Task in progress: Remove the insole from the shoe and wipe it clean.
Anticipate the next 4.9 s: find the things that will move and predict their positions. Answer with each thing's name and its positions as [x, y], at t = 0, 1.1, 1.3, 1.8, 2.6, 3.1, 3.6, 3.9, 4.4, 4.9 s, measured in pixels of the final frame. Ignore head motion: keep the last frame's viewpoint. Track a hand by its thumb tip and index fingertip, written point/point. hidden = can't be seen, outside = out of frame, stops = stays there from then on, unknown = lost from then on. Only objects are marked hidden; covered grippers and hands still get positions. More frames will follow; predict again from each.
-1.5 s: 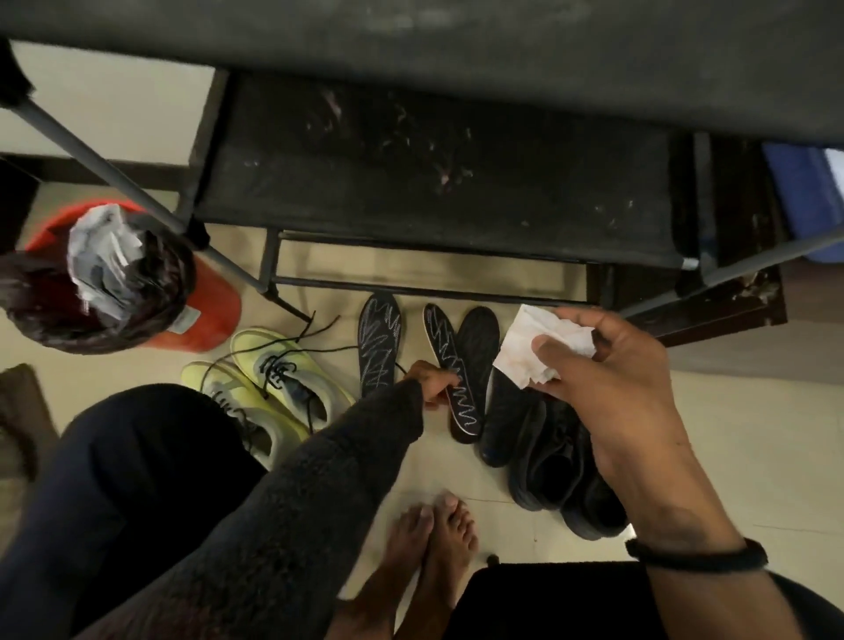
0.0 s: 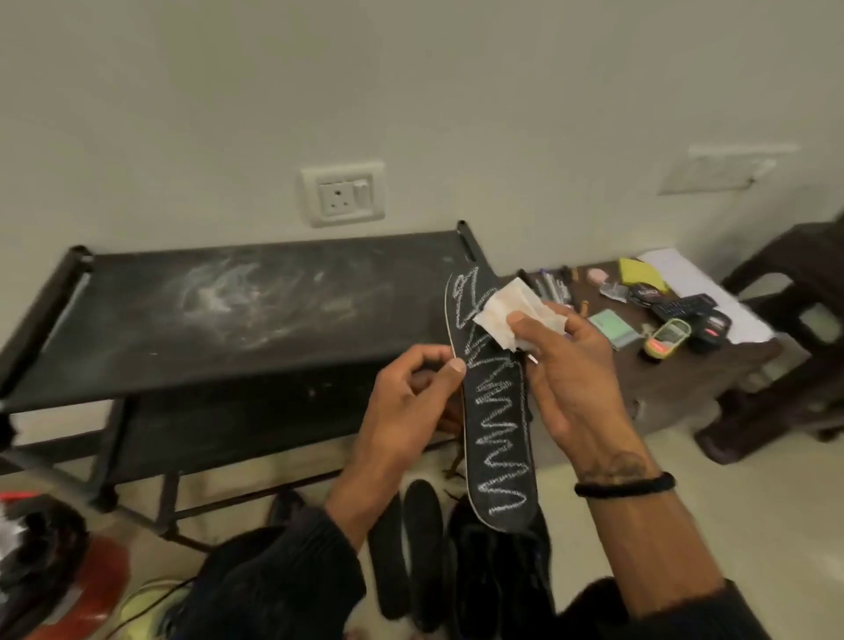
black shoe insole: [493, 396] [575, 412] [572, 396] [571, 381] [577, 391] [580, 385] stops
white wet wipe: [517, 314] [609, 376] [595, 373] [620, 347] [626, 363] [621, 355] [616, 347] [610, 358] [594, 362] [599, 358]
left hand: [460, 364]/[463, 361] [594, 378]/[564, 379] [591, 440]/[568, 370] [580, 427]/[571, 373] [591, 435]/[577, 377] [594, 423]/[582, 379] [589, 420]/[580, 383] [590, 420]/[578, 381] [573, 428]/[573, 380] [579, 427]/[563, 387]
right hand: [512, 324]/[522, 309] [604, 378]/[619, 370] [594, 374]/[603, 364] [623, 346]/[622, 330] [627, 369]/[626, 357] [630, 357]/[627, 349] [604, 339]/[610, 349] [604, 351]/[607, 351] [595, 365]/[590, 353] [599, 358]/[594, 351]

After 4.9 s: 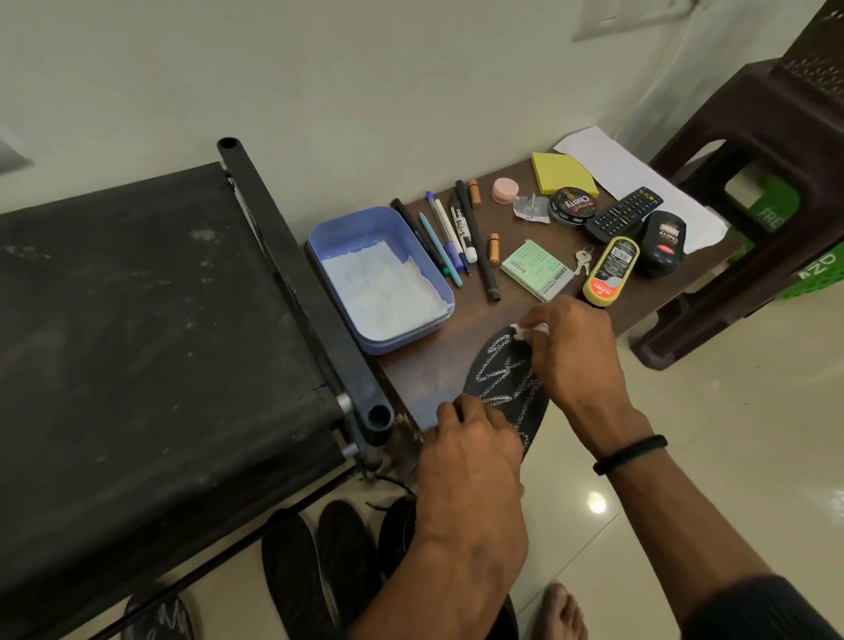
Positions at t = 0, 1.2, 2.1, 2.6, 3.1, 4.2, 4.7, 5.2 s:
black shoe insole: [500, 391] [497, 394] [497, 390] [503, 389] [503, 390] [499, 366] stops
white wet wipe: [529, 330] [502, 341] [495, 342] [543, 347] [546, 391] [540, 352] [531, 339] [529, 328]
left hand: [515, 469]/[484, 402] [500, 479]/[481, 413] [502, 481]/[480, 416] [488, 495]/[479, 425] [505, 488]/[487, 426] [518, 421]/[484, 353] stops
right hand: [530, 330]/[521, 319] [505, 337]/[488, 332] [498, 341]/[482, 335] [547, 353]/[531, 337] [537, 395]/[530, 382] [536, 350]/[530, 341] [530, 337]/[537, 319] [531, 329]/[541, 317]

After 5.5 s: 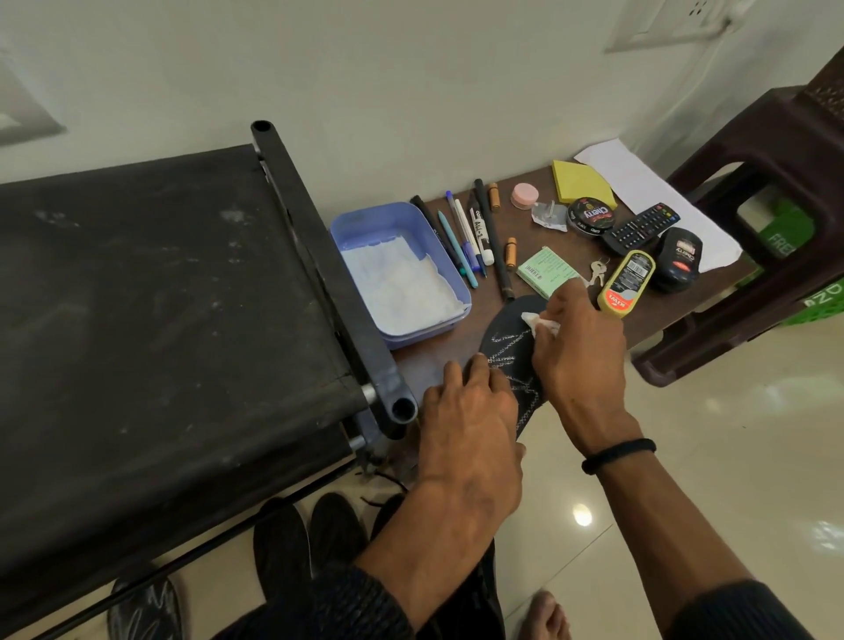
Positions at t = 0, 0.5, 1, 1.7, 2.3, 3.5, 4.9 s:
white wet wipe: [538, 323] [512, 343] [535, 326] [523, 360] [543, 360] [542, 301] [532, 388]
left hand: [524, 438]/[498, 354] [524, 439]/[501, 364] [525, 432]/[498, 367] [527, 430]/[500, 398] [516, 430]/[502, 399] [524, 432]/[496, 389] [526, 414]/[506, 383]
right hand: [541, 325]/[555, 305] [515, 344]/[520, 332] [531, 331]/[548, 307] [529, 359]/[524, 339] [541, 356]/[538, 338] [537, 305]/[548, 289] [524, 385]/[539, 375]

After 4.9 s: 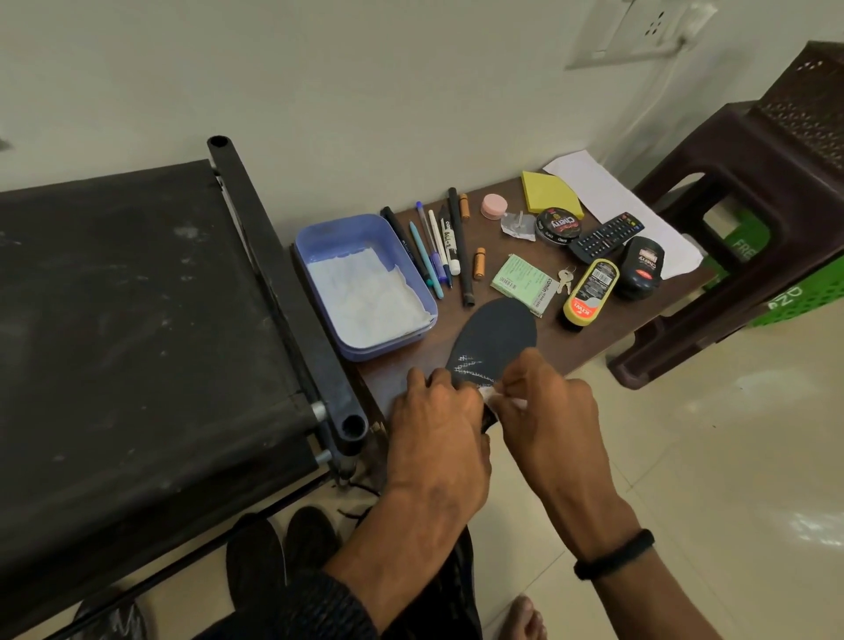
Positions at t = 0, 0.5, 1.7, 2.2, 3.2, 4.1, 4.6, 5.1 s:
black shoe insole: [477, 369] [474, 372] [468, 365] [460, 374] [491, 449] [511, 479] [472, 405] [469, 402]
white wet wipe: [497, 397] [499, 359] [464, 381] [455, 352] [505, 377] [496, 493] [514, 394] [496, 393]
left hand: [491, 424]/[472, 393] [491, 424]/[444, 370] [471, 448]/[438, 368] [467, 452]/[430, 382] [523, 547]/[459, 413] [503, 522]/[469, 489] [448, 505]/[414, 432] [446, 491]/[420, 438]
right hand: [490, 394]/[504, 384] [494, 360]/[509, 346] [460, 381]/[471, 373] [459, 350]/[471, 336] [507, 387]/[523, 370] [498, 533]/[493, 479] [514, 391]/[507, 374] [498, 403]/[488, 398]

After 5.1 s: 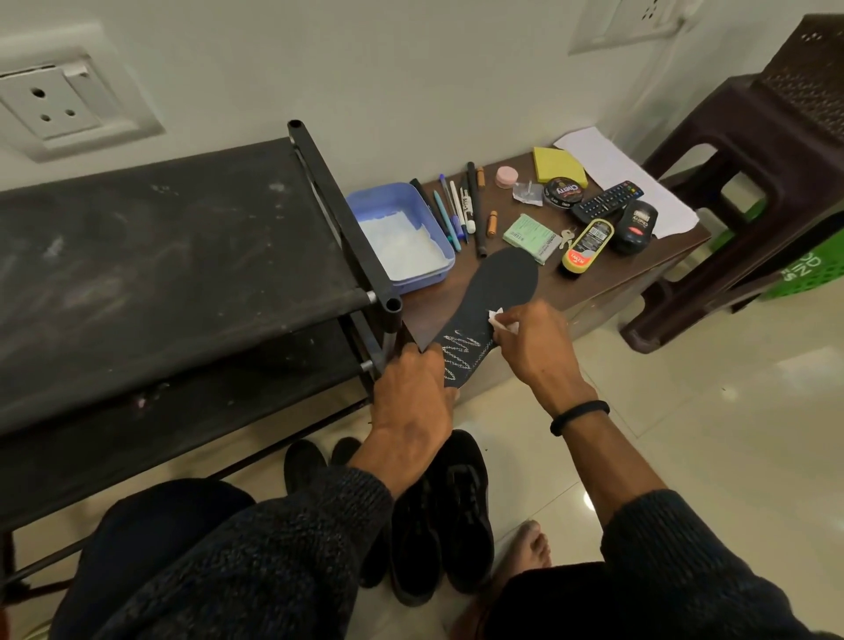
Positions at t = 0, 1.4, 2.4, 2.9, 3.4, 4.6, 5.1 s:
black shoe insole: [477, 319] [478, 311] [469, 308] [469, 310] [457, 308] [478, 298] [477, 297]
white wet wipe: [501, 321] [464, 356] [459, 325] [454, 356] [457, 321] [441, 353] [437, 358]
left hand: [459, 382]/[440, 346] [455, 373]/[436, 337] [449, 377]/[424, 337] [444, 375]/[424, 344] [445, 376]/[422, 337] [452, 378]/[439, 341] [451, 380]/[427, 334]
right hand: [502, 327]/[495, 326] [469, 357]/[462, 358] [470, 327]/[462, 318] [448, 362]/[439, 366] [462, 322]/[464, 301] [443, 357]/[443, 336] [431, 367]/[436, 342]

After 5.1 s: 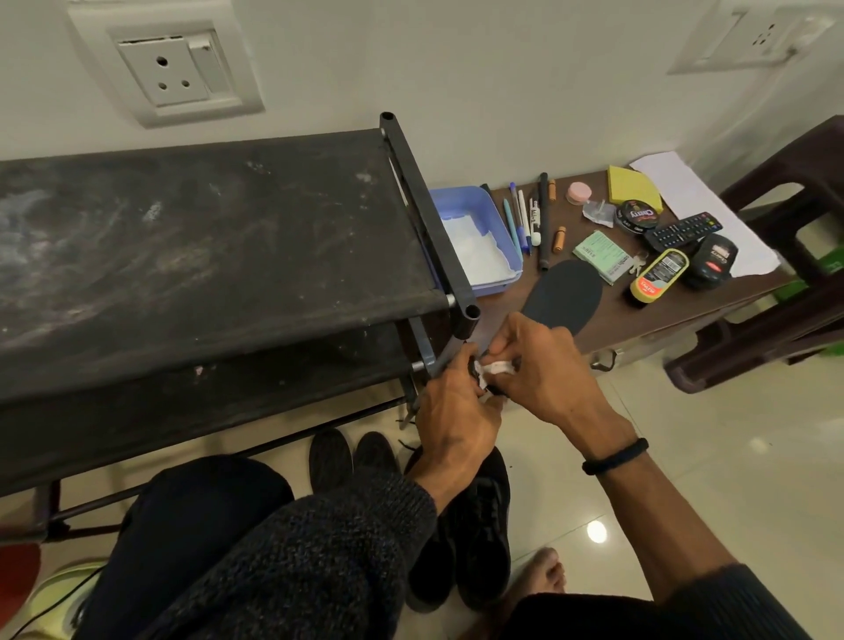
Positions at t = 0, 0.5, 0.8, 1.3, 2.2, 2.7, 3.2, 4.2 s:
black shoe insole: [543, 314] [533, 328] [536, 318] [534, 324] [538, 328] [533, 329] [546, 310] [544, 314]
white wet wipe: [493, 371] [541, 376] [505, 380] [519, 385] [548, 364] [553, 323] [509, 344] [510, 335]
left hand: [504, 395]/[486, 344] [488, 402]/[482, 341] [495, 394]/[487, 340] [489, 397]/[483, 340] [515, 392]/[488, 340] stops
right hand: [485, 378]/[495, 354] [538, 385]/[541, 362] [504, 385]/[512, 365] [519, 389]/[527, 370] [554, 372]/[556, 350] [552, 327]/[557, 314] [516, 333]/[515, 326] [511, 330]/[514, 331]

